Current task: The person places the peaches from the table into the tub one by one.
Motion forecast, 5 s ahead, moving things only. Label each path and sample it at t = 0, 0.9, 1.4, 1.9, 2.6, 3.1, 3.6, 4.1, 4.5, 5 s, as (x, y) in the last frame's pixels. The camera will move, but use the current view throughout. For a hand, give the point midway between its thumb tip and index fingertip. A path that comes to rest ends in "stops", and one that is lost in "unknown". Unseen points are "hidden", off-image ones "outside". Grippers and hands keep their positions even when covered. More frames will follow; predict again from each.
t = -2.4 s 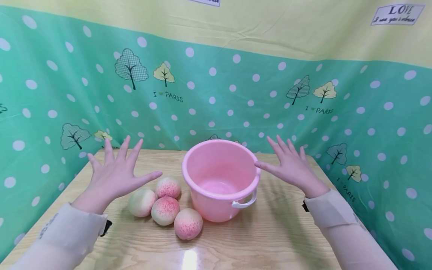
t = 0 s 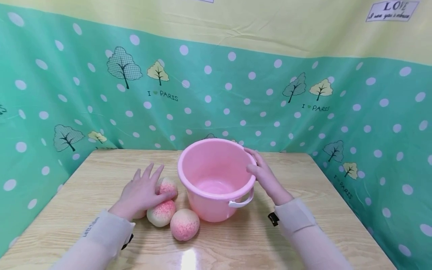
pink and cream peach: (166, 190) (166, 190) (167, 190) (167, 191) (167, 190) (164, 185) (163, 181) (159, 177) stops
left hand: (165, 179) (169, 182) (170, 185) (169, 186) (168, 185) (166, 179) (164, 177) (158, 173) stops

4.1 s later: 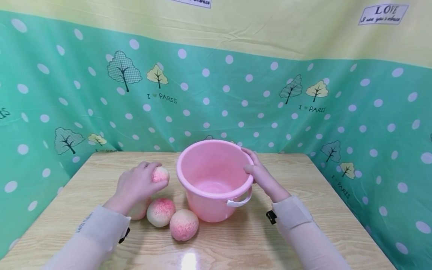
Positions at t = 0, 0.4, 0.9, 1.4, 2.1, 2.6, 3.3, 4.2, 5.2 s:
pink and cream peach: (158, 177) (158, 176) (158, 174) (160, 168) (161, 160) (164, 154) (172, 151) (182, 152) (194, 153)
left hand: (158, 173) (158, 172) (159, 170) (161, 164) (160, 157) (167, 151) (175, 149) (185, 148) (197, 151)

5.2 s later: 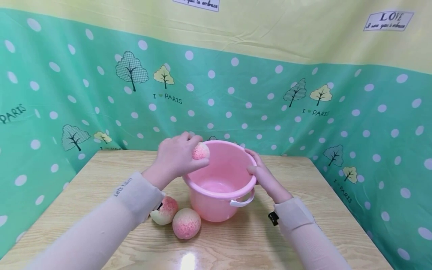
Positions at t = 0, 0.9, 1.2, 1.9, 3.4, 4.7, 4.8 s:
pink and cream peach: (199, 153) (208, 154) (211, 154) (216, 158) (223, 160) (216, 188) (216, 188)
left hand: (202, 151) (211, 152) (214, 152) (218, 156) (227, 160) (224, 159) (223, 159)

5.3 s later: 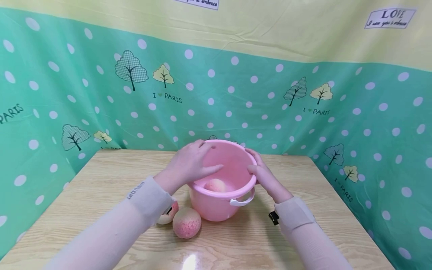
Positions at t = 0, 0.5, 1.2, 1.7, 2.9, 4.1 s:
left hand: (217, 157) (211, 158) (200, 161) (196, 163) (189, 174) (190, 196)

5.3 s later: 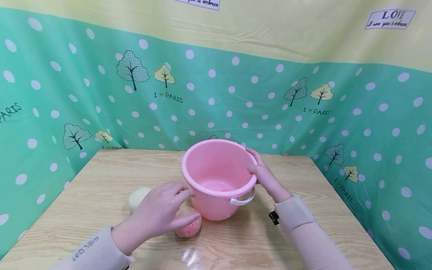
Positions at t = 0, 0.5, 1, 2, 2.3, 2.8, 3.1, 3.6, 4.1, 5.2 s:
pale green and red peach: (165, 208) (165, 208) (165, 208) (164, 207) (164, 207) (166, 207) (170, 204) stops
left hand: (193, 208) (193, 215) (195, 219) (197, 225) (197, 225) (198, 229) (199, 229) (199, 230) (199, 231) (196, 228)

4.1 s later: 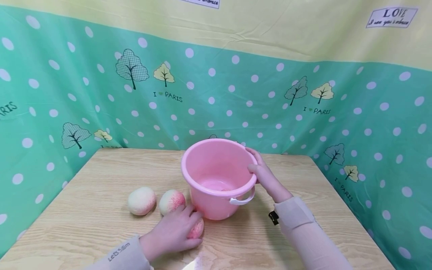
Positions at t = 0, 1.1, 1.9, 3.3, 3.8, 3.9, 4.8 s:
pink speckled peach: (192, 227) (190, 226) (188, 224) (185, 222) (186, 221) (186, 221) (184, 219)
left hand: (199, 231) (196, 228) (195, 226) (191, 223) (192, 225) (192, 225) (191, 221)

